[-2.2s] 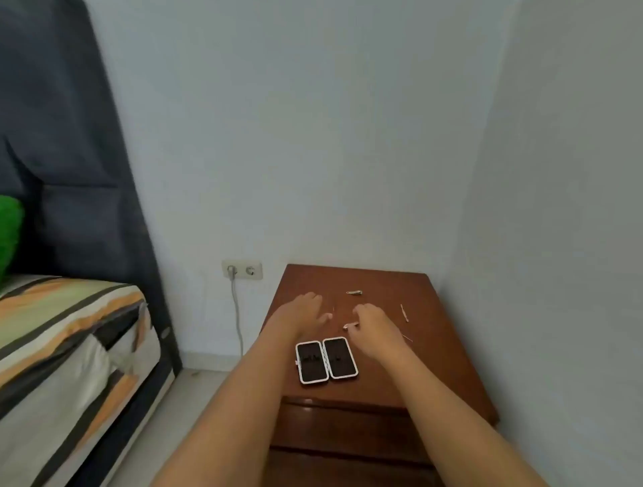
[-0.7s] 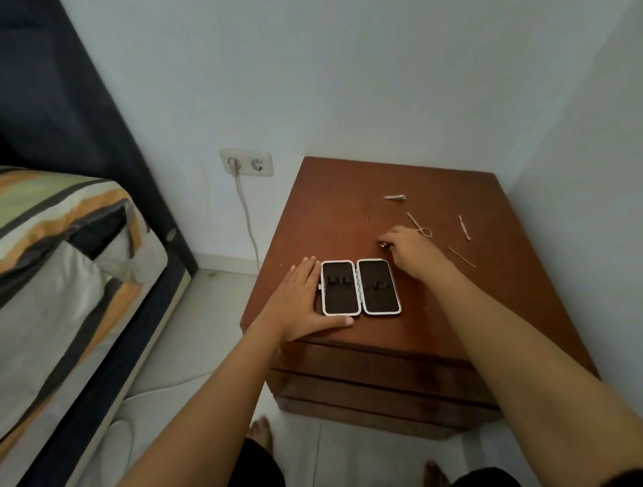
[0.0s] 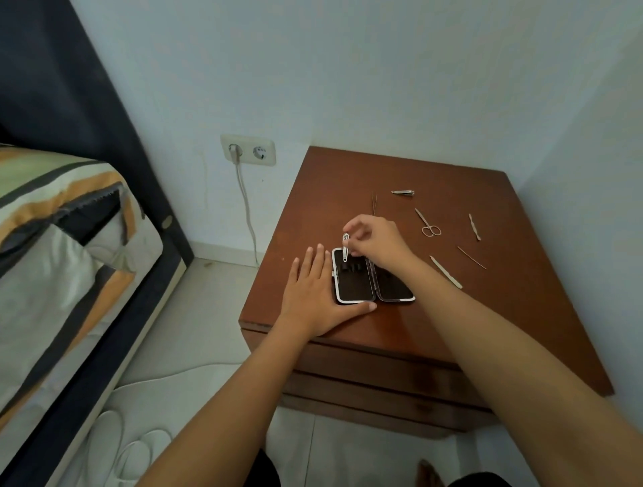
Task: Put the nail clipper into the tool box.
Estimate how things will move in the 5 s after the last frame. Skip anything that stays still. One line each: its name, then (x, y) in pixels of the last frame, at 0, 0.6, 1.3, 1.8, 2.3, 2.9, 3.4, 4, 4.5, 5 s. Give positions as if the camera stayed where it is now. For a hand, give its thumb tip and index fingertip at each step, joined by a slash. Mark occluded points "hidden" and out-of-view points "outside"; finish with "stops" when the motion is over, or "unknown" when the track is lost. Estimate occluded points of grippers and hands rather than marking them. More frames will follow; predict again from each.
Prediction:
checkered manicure case: (372, 278) (372, 278) (372, 278) (372, 278) (372, 278) (374, 274) (376, 267) stops
silver slanted nail clipper: (346, 248) (349, 265) stops
silver straight nail clipper: (403, 193) (403, 193) (393, 197) (368, 246) (361, 258) stops
small silver scissors: (427, 224) (427, 224) (427, 224) (427, 224) (427, 224) (427, 224) (422, 224) (374, 287) (372, 291) (367, 286)
left hand: (374, 302)/(331, 244) (374, 304)/(331, 239) (375, 303)/(333, 237) (375, 302)/(334, 237) (375, 301)/(333, 238) (366, 299)/(340, 241) (368, 295)/(337, 240) (362, 295)/(336, 244) stops
right hand: (345, 242)/(343, 234) (401, 211)/(393, 204) (400, 199)/(396, 199) (365, 242)/(364, 244) (350, 249)/(358, 245) (423, 226)/(418, 228) (430, 225)/(429, 236) (380, 288)/(384, 297) (378, 294)/(381, 303) (373, 292)/(375, 301)

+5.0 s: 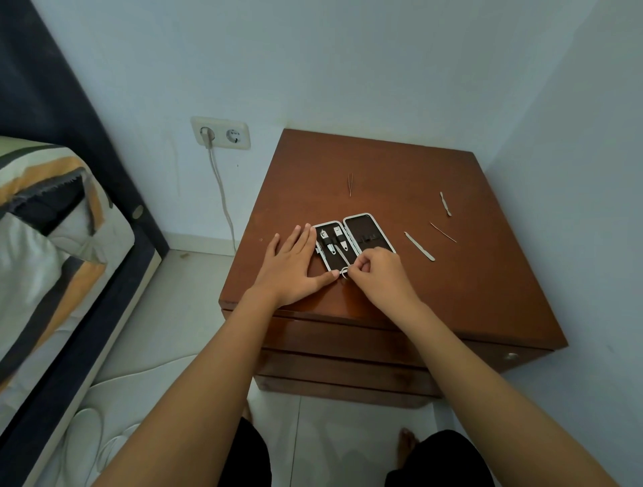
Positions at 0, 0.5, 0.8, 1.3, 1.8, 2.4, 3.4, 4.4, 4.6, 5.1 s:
metal tweezers: (350, 186) (350, 186) (350, 186) (350, 186) (343, 191) (374, 211) (365, 229) (375, 251) stops
left hand: (338, 271)/(314, 224) (337, 269)/(314, 224) (337, 269)/(314, 224) (338, 268)/(315, 223) (344, 268)/(316, 222) (341, 275)/(324, 226) (349, 276)/(322, 225) (356, 276)/(320, 226) stops
right hand: (352, 267)/(354, 276) (349, 258)/(350, 267) (351, 265)/(345, 258) (362, 196)/(354, 192) (360, 196)/(349, 193) (373, 227)/(371, 187) (372, 237)/(361, 209) (414, 248)/(410, 240) (421, 250)/(428, 252) (424, 249)/(424, 255)

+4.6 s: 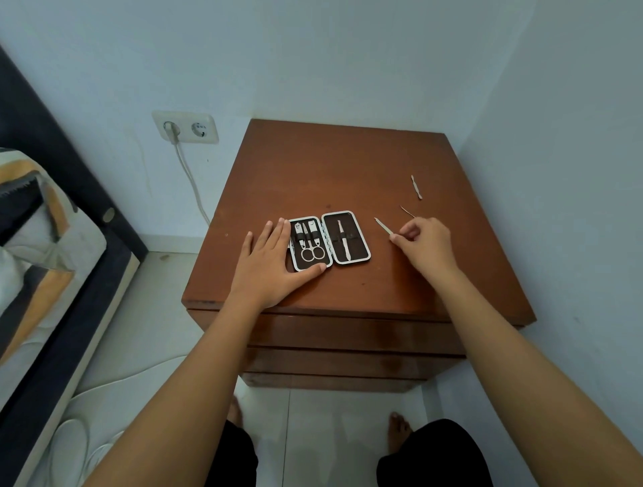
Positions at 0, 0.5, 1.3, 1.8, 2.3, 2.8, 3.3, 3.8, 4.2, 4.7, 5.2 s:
flat metal nail file: (388, 230) (384, 231) (340, 250) (336, 242) stops
metal cuticle tool: (416, 187) (416, 187) (416, 187) (416, 187) (417, 188) (447, 219) (449, 244) (438, 246) (446, 243) (431, 241) (363, 250)
right hand: (392, 235)/(398, 236) (394, 234)/(394, 240) (343, 260)/(341, 250) (345, 263)/(342, 246) (410, 198)/(415, 185) (449, 237)/(446, 225) (455, 251)/(457, 254) (455, 254)/(454, 256) (451, 252)/(453, 256) (446, 251)/(442, 256) (378, 255)/(371, 257)

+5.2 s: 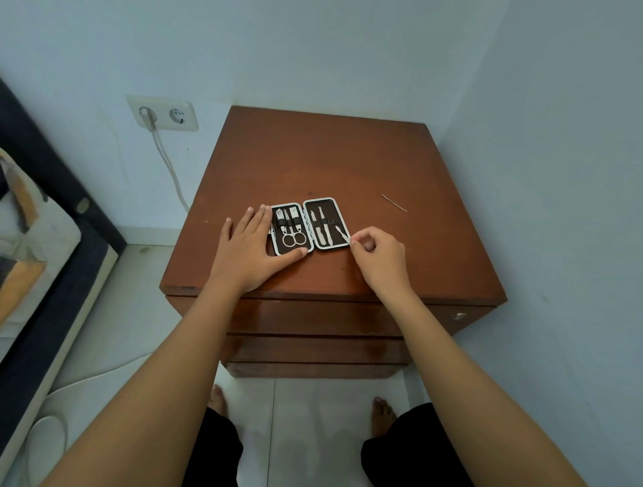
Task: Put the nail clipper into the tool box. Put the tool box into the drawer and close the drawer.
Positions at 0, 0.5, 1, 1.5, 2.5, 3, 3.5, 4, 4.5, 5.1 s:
checkered manicure case: (309, 226) (309, 226) (309, 226) (309, 226) (309, 226) (309, 226) (309, 226) (309, 226) (309, 226) (330, 227)
metal cuticle tool: (344, 235) (338, 228) (335, 220) (335, 220) (335, 220) (335, 220) (335, 220) (335, 220) (335, 220) hidden
thin metal ear pick: (394, 203) (394, 203) (394, 203) (385, 203) (331, 231) (330, 227) (332, 227) (327, 219) (330, 222) hidden
left hand: (304, 250)/(269, 203) (304, 250)/(269, 203) (304, 250)/(269, 202) (303, 249)/(269, 202) (305, 249)/(270, 203) (304, 250)/(269, 204) (305, 249)/(269, 203) (306, 251)/(269, 203) (302, 251)/(271, 202) (307, 250)/(300, 233)
right hand: (358, 240)/(351, 243) (343, 228)/(343, 225) (347, 229)/(351, 213) (390, 204)/(390, 210) (337, 243)/(336, 236) (339, 243)/(335, 232) (338, 251)/(338, 230) (331, 243)/(333, 222) (351, 233)/(353, 240) (362, 203)/(358, 202)

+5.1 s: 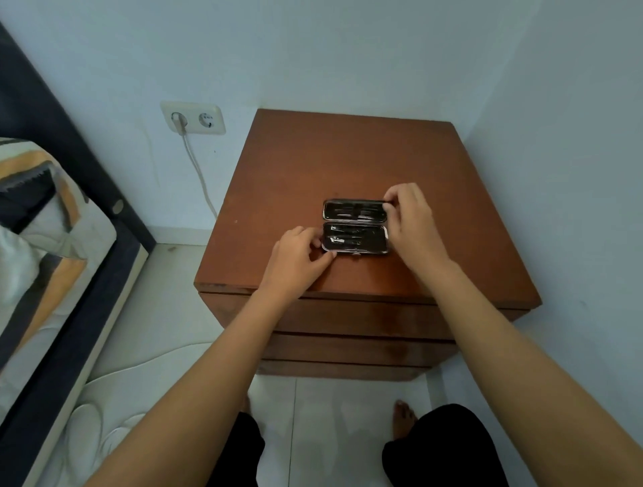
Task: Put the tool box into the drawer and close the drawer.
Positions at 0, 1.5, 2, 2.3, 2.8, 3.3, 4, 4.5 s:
checkered manicure case: (356, 227) (356, 236) (356, 236) (356, 236) (356, 236) (356, 236) (345, 257) (340, 363)
wooden top drawer: (350, 317) (350, 317) (353, 327) (358, 377) (361, 446) stops
left hand: (333, 250)/(326, 233) (211, 274)/(207, 266) (213, 298)/(198, 286) (197, 359)/(174, 341) (175, 447)/(147, 421) (284, 283)/(255, 249) (301, 251)/(279, 221) (302, 252)/(279, 222)
right hand: (389, 203)/(384, 203) (521, 296)/(549, 292) (517, 322)/(537, 315) (543, 384)/(560, 372) (585, 482)/(605, 459) (456, 311)/(467, 272) (336, 269)/(344, 227) (334, 385)/(323, 335)

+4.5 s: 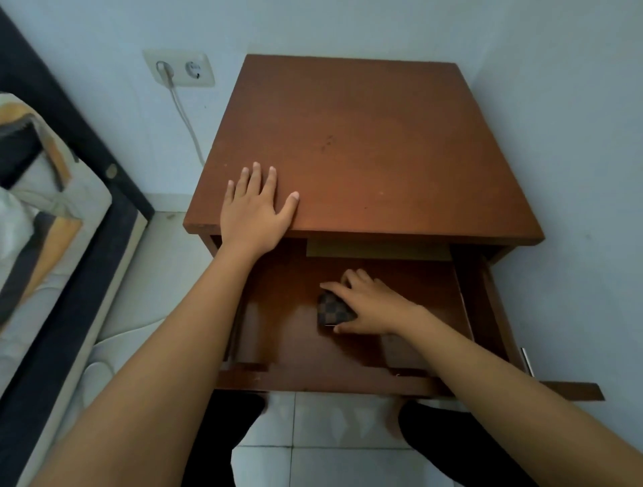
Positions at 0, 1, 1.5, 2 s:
checkered manicure case: (338, 307) (358, 331) hidden hidden
wooden top drawer: (357, 383) (357, 367) (353, 286) (353, 262)
left hand: (295, 192)/(271, 163) (344, 384)/(324, 288) (345, 274)/(309, 215) (334, 247)/(309, 211)
right hand: (331, 326)/(320, 281) (361, 392)/(373, 294) (368, 281)/(376, 231) (372, 257)/(373, 226)

